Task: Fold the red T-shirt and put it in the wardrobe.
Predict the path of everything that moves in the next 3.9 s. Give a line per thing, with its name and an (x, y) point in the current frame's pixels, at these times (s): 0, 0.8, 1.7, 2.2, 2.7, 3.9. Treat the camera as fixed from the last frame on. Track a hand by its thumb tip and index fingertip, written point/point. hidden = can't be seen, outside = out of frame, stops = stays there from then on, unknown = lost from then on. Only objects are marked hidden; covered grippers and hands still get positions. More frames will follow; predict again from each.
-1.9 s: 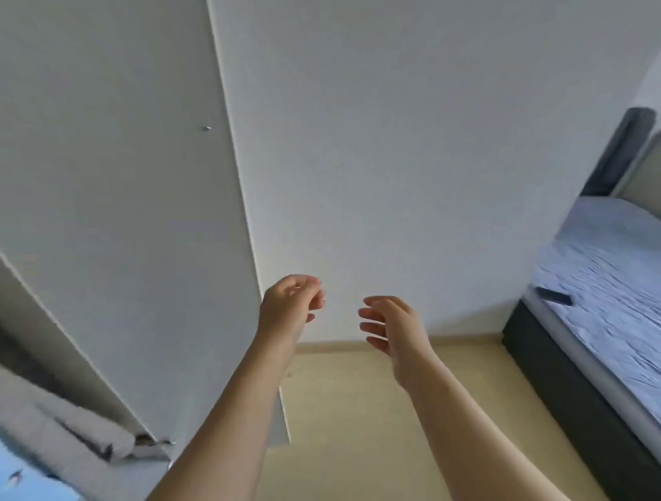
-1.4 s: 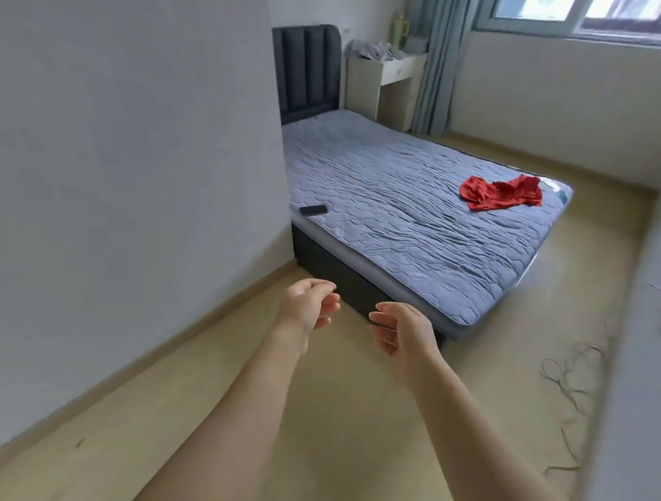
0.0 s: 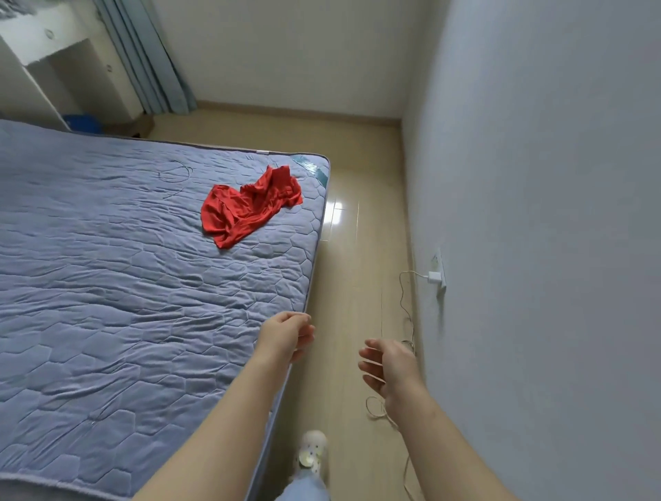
left hand: (306, 318)/(312, 320) (282, 150)/(284, 146) (265, 188)/(267, 186) (268, 208)/(266, 205) (260, 201)/(241, 197) (263, 198)/(261, 195)
right hand: (370, 345)/(365, 345) (312, 150)/(310, 146) (287, 184)/(286, 182) (293, 193)/(296, 184) (278, 193)/(272, 189) (282, 194)/(274, 193)

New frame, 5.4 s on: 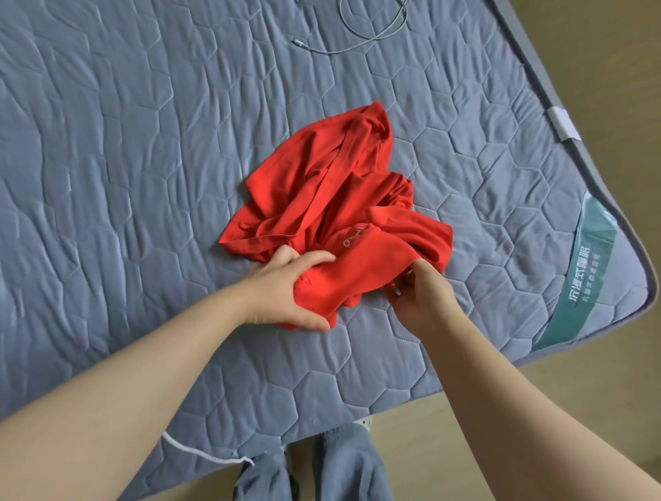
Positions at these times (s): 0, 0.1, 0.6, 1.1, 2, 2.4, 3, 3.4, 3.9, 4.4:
red polo T-shirt: (336, 217) (337, 215) (337, 219) (339, 222) (338, 225) (341, 225) (339, 226) (336, 226) (306, 235) hidden
left hand: (329, 330)/(335, 254) (323, 327)/(336, 268) (286, 262)/(291, 261) (290, 257)/(283, 252) (282, 261)/(290, 261) (272, 330)/(301, 276) (248, 286)/(258, 272) (238, 304)/(255, 292) (99, 266)/(139, 250) unknown
right hand: (396, 262)/(398, 250) (402, 269)/(397, 259) (382, 264)/(380, 283) (394, 284)/(389, 277) (359, 297)/(374, 289) (347, 330)/(356, 286) (349, 320)/(359, 315) (375, 302)/(373, 296) (454, 285)/(431, 269) unknown

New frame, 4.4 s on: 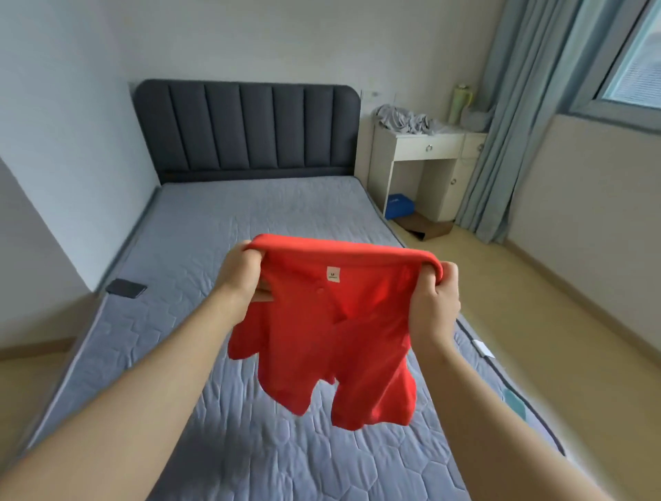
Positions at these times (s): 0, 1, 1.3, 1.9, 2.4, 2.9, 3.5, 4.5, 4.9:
red polo T-shirt: (333, 325) (328, 392) (333, 369) (332, 397) (332, 397) (333, 399) (334, 394) (337, 397) (341, 407)
left hand: (265, 243)/(278, 249) (297, 307)/(290, 314) (301, 285)/(294, 290) (312, 336)/(303, 334) (300, 410)/(290, 400) (289, 444)/(275, 448) (284, 482)/(270, 482) (283, 457)/(270, 461) (278, 377)/(282, 385)
right hand: (432, 266)/(424, 278) (376, 303)/(373, 309) (368, 284)/(363, 287) (344, 324)/(348, 322) (357, 407)/(368, 403) (381, 446)/(382, 445) (412, 485)/(410, 485) (382, 440)/(391, 423) (305, 394)/(310, 382)

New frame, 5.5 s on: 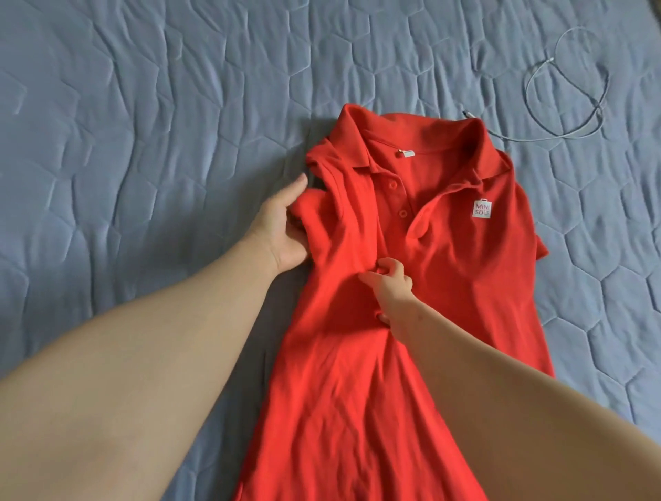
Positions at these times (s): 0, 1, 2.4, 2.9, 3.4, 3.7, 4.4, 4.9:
red polo T-shirt: (408, 315) (396, 322) (411, 316) (412, 315) (416, 318) (427, 316) (408, 333) (402, 331)
left hand: (315, 182)/(330, 193) (228, 200)/(171, 183) (435, 288)/(413, 227) (433, 288)/(413, 227) (436, 288)/(413, 226) (448, 225)/(415, 210) (341, 251)/(334, 247) (237, 220)/(243, 236)
right hand: (358, 271)/(373, 258) (354, 262)/(367, 257) (610, 230)/(579, 257) (599, 275)/(603, 270) (581, 257)/(572, 254) (531, 278)/(525, 243) (467, 291)/(464, 262) (302, 288)/(297, 253)

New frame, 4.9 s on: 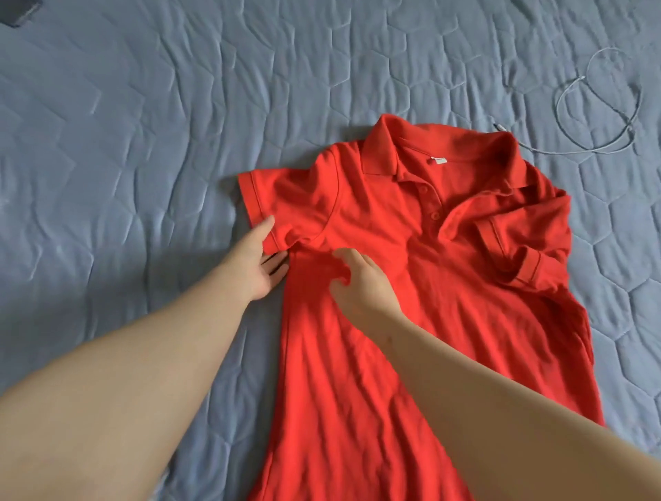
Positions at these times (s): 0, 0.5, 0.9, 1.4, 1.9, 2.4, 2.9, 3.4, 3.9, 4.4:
red polo T-shirt: (429, 325) (412, 322) (421, 322) (432, 325) (452, 327) (439, 329) (446, 341) (419, 327) (360, 324) (348, 325)
left hand: (279, 216)/(282, 231) (356, 217)/(357, 179) (333, 237)/(329, 199) (478, 238)/(455, 226) (456, 228)/(452, 226) (505, 310)/(494, 285) (533, 263)/(508, 251) (428, 226)/(432, 207) (328, 214)/(336, 183) (328, 215)/(326, 180)
right hand: (335, 281)/(331, 249) (379, 254)/(396, 234) (380, 268)/(393, 247) (530, 301)/(538, 266) (540, 323)/(531, 320) (563, 377)/(562, 352) (562, 408)/(552, 398) (439, 446)/(433, 369) (298, 456)/(300, 369) (263, 490)/(273, 387)

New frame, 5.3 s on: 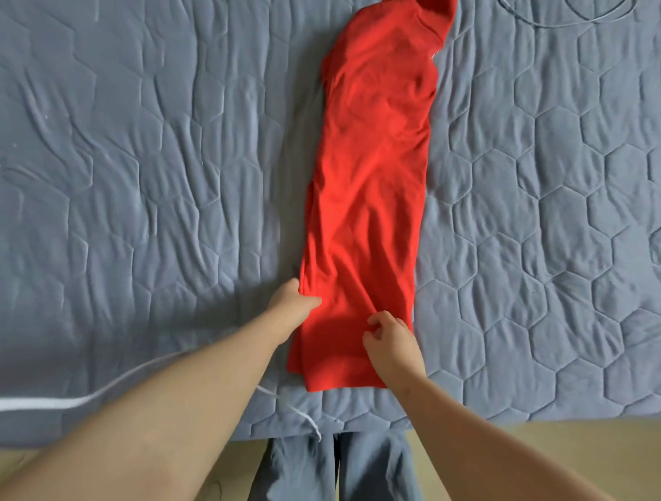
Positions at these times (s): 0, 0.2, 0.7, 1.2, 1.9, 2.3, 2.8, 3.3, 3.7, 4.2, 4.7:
red polo T-shirt: (367, 201) (365, 205) (369, 214) (370, 215) (371, 215) (377, 239) (377, 226) (388, 203) (381, 213) (380, 223) (384, 224)
left hand: (320, 297)/(313, 292) (317, 342)/(302, 338) (311, 335)/(303, 348) (319, 321)/(299, 320) (334, 229)/(319, 227) (355, 261)/(336, 255) (366, 110)/(343, 95) (366, 93)/(358, 92) (373, 153)/(337, 146) (343, 288)/(333, 279) (349, 341)/(321, 333)
right hand: (368, 330)/(367, 315) (386, 341)/(411, 311) (419, 356)/(415, 371) (409, 348)/(418, 342) (411, 247)/(411, 244) (413, 286)/(417, 284) (433, 92)/(429, 110) (435, 47)/(446, 28) (407, 147)/(425, 151) (402, 292)/(406, 297) (402, 353)/(403, 352)

